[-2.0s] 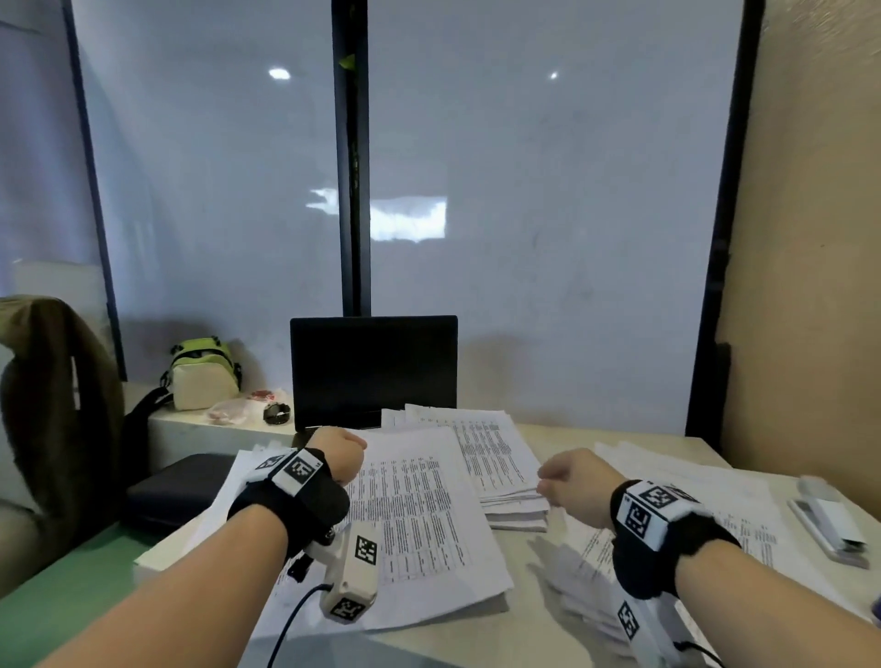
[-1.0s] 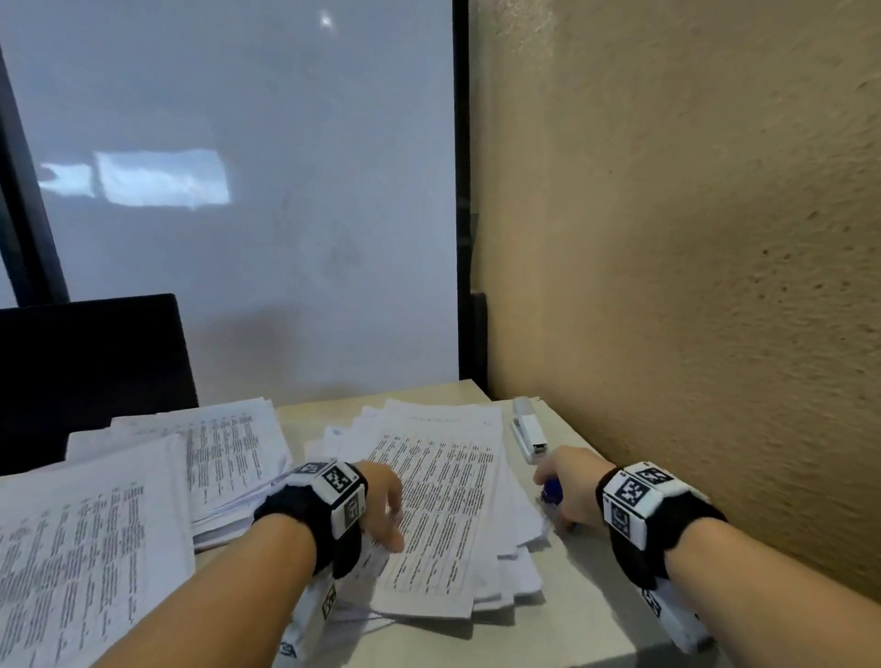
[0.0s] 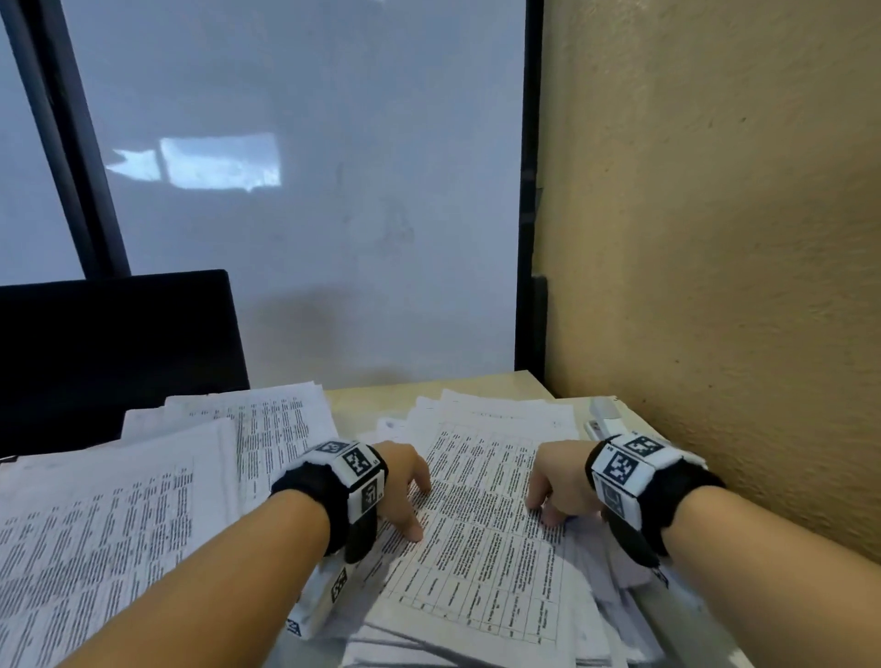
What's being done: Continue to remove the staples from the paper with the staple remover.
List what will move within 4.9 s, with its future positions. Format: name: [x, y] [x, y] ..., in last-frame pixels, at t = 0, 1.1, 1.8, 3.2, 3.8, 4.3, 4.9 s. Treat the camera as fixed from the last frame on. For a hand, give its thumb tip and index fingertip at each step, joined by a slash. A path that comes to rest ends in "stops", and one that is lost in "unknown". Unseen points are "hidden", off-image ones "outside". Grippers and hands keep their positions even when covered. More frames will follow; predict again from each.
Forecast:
blue staple remover: hidden [535, 472] hidden [400, 291] [399, 291] [400, 312] [656, 497]
stapled printed sheets: [485, 523] [482, 507] [481, 501] [398, 531] [407, 556] [380, 560] [441, 602]
left hand: [425, 540]/[429, 487] [436, 435]/[410, 415] [447, 403]/[451, 394] [352, 335]/[380, 320] [373, 313]/[385, 336] [344, 347]/[370, 340] [399, 372]/[403, 400]
right hand: [542, 512]/[524, 501] [507, 467]/[493, 459] [521, 475]/[496, 459] [394, 305]/[393, 280] [394, 317]/[391, 276] [384, 321]/[375, 325] [655, 514]/[667, 487]

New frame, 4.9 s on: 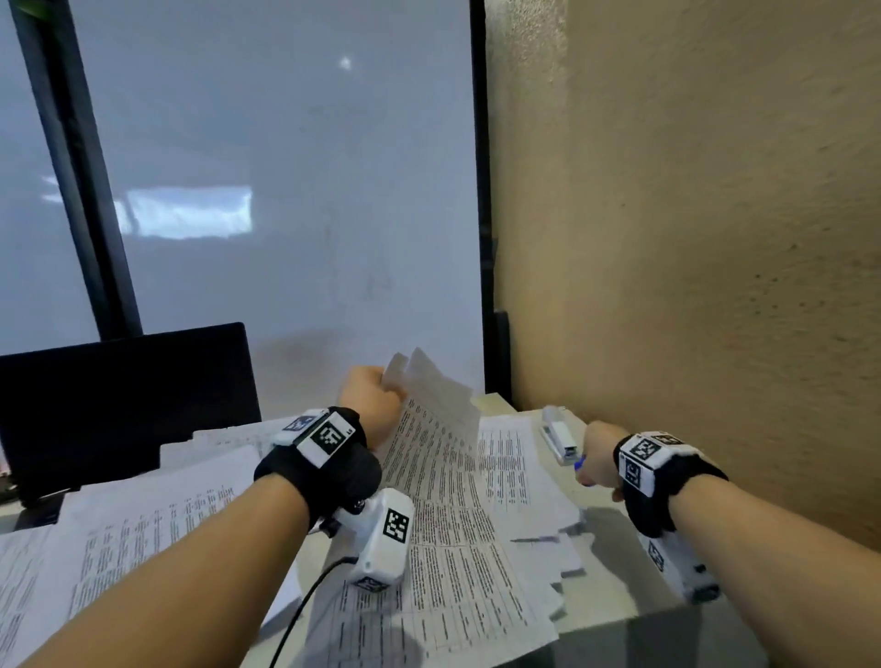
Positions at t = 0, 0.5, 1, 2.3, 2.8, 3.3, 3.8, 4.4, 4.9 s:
blue staple remover: [580, 466] [584, 461] [431, 353] [421, 350] [456, 363] [438, 365] [437, 352] [468, 354] [596, 492]
stapled printed sheets: [440, 521] [457, 525] [438, 510] [429, 501] [427, 501] [434, 502] [434, 492] [450, 482] [463, 512]
left hand: [401, 390]/[405, 409] [412, 399]/[424, 411] [389, 385]/[401, 375] [388, 363]/[403, 370] [361, 388]/[348, 359] [416, 379]/[413, 403] [404, 374]/[425, 378] [406, 375]/[428, 375] [413, 381]/[430, 393]
right hand: [580, 477]/[587, 458] [575, 475]/[587, 464] [418, 363]/[426, 354] [412, 356]/[411, 344] [447, 370]/[447, 362] [427, 373]/[430, 364] [429, 356]/[423, 348] [463, 356]/[457, 359] [596, 505]/[606, 484]

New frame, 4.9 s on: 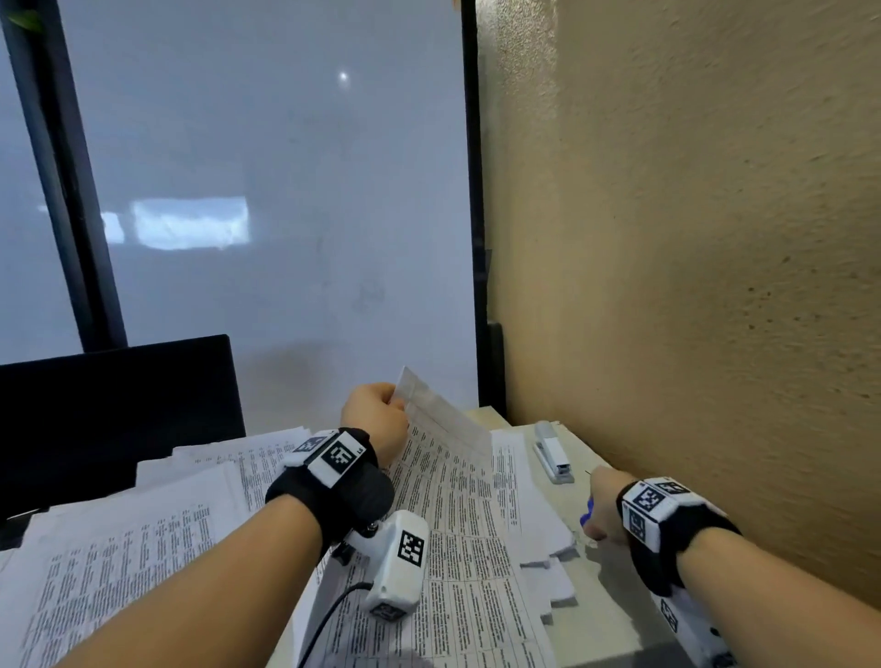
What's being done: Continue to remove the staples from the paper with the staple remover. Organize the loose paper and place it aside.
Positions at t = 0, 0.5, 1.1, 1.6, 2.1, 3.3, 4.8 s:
blue staple remover: [588, 514] [501, 458] [439, 392] [456, 445] [467, 502] [361, 527] [397, 461]
stapled printed sheets: [447, 537] [435, 511] [380, 425] [395, 448] [425, 529] [370, 573] [377, 531]
loose printed sheet: hidden hidden [393, 610] [407, 604] [357, 630] [164, 576] [114, 577]
left hand: [397, 397]/[414, 410] [347, 382]/[346, 403] [313, 371]/[293, 377] [330, 482]/[322, 498] [348, 536]/[334, 541] [85, 546]/[92, 544] [313, 434]/[329, 423]
right hand: [587, 528]/[598, 506] [484, 456]/[497, 449] [414, 404]/[432, 401] [439, 453]/[465, 464] [454, 512]/[473, 513] [351, 546]/[374, 535] [385, 478]/[393, 455]

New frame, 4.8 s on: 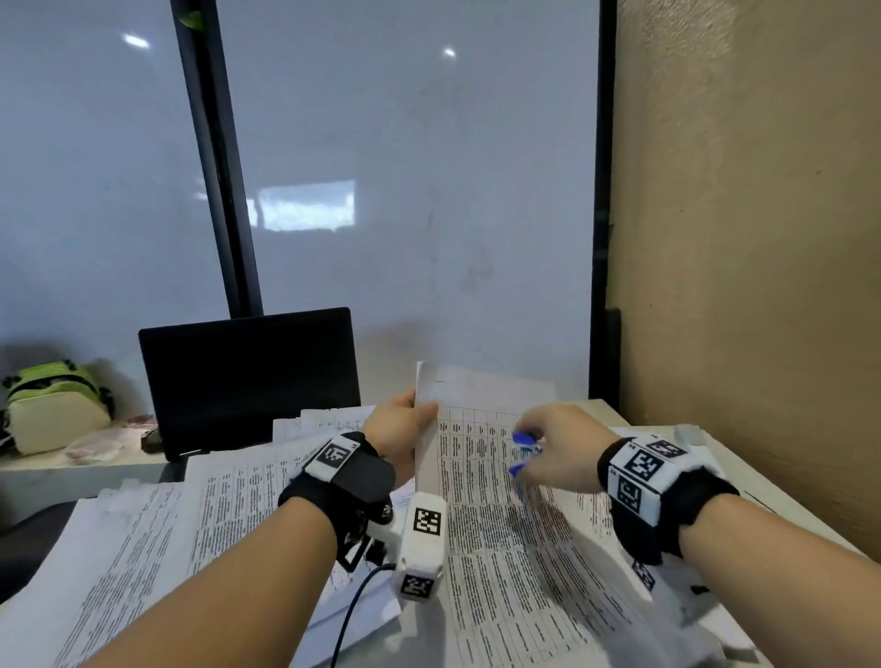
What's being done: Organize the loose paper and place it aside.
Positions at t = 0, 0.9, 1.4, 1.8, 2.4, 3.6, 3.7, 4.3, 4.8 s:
blue staple remover: [524, 452] [484, 326] [495, 329] [490, 332] [498, 327] [761, 533] [758, 537] [576, 407] [593, 435]
stapled printed sheets: [502, 523] [517, 513] [526, 519] [529, 524] [550, 521] [582, 564] [588, 560] [588, 562] [519, 503]
left hand: [438, 412]/[453, 403] [453, 347]/[489, 346] [458, 346]/[492, 354] [457, 340]/[486, 351] [457, 342]/[489, 345] [504, 393]/[511, 420] [510, 396]/[522, 422] [513, 400]/[532, 400] [405, 356]/[403, 380]
right hand: [512, 469]/[519, 444] [466, 335]/[481, 331] [478, 341]/[488, 326] [477, 346]/[487, 330] [499, 349]/[489, 317] [763, 534]/[783, 532] [760, 537]/[778, 530] [563, 423]/[564, 385] [579, 440]/[581, 427]

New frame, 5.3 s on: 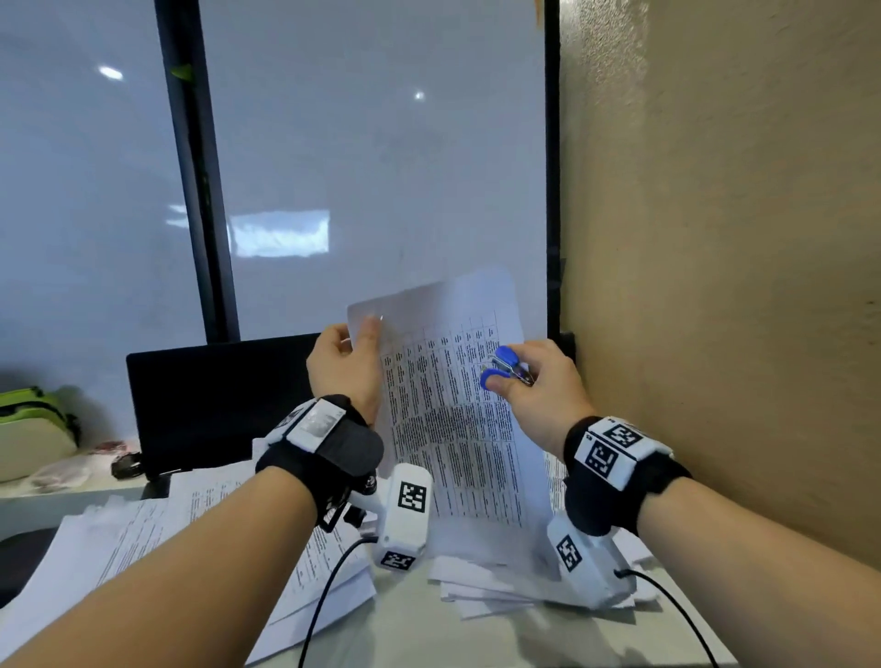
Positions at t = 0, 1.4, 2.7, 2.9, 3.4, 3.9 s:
blue staple remover: [504, 368] [524, 382] [553, 372] [558, 375] [555, 374] [561, 381]
stapled printed sheets: [452, 420] [466, 426] [493, 431] [495, 430] stops
left hand: [369, 311]/[370, 334] [385, 314]/[388, 325] [408, 309]/[412, 318] [415, 310]/[421, 317] [414, 304]/[413, 307] [410, 309]/[412, 316]
right hand: [489, 376]/[494, 361] [508, 392]/[511, 371] [529, 382]/[531, 361] [544, 383]/[540, 362] [536, 385]/[536, 363] [538, 392]/[540, 367]

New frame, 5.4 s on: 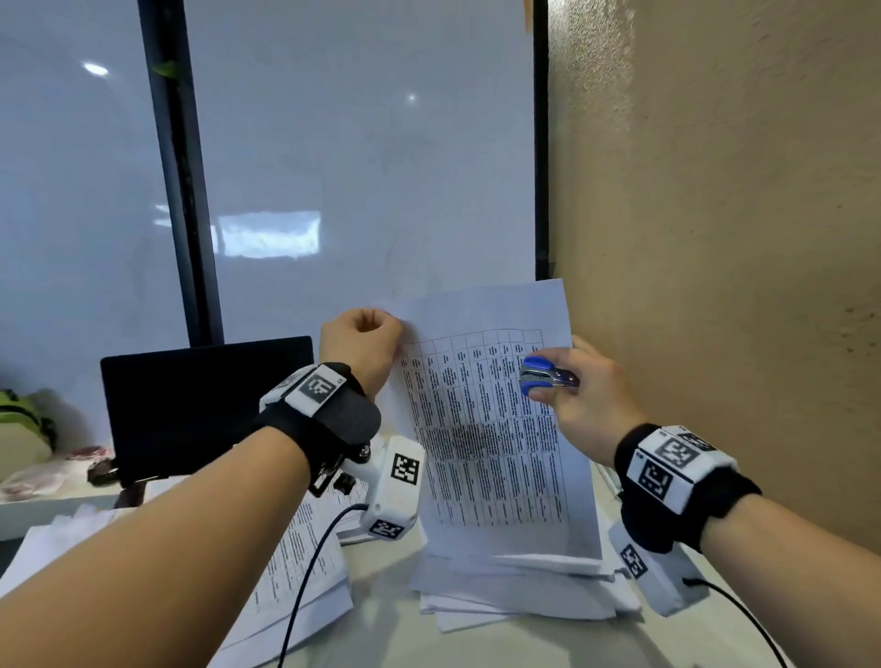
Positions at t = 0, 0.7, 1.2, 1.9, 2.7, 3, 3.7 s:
blue staple remover: [544, 376] [527, 378] [542, 370] [530, 386] [645, 341] [712, 343] [681, 326]
stapled printed sheets: [485, 430] [468, 428] [495, 427] [474, 437] [579, 386] [651, 379] [599, 367]
left hand: [390, 324]/[397, 331] [375, 321]/[383, 327] [386, 339]/[393, 346] [374, 317]/[382, 328] [528, 428]/[535, 444] [629, 501]/[640, 513] [554, 403]/[487, 366]
right hand: [536, 390]/[526, 360] [518, 393]/[507, 363] [534, 382]/[525, 357] [523, 400]/[509, 373] [632, 352]/[633, 321] [704, 366]/[706, 324] [665, 346]/[660, 304]

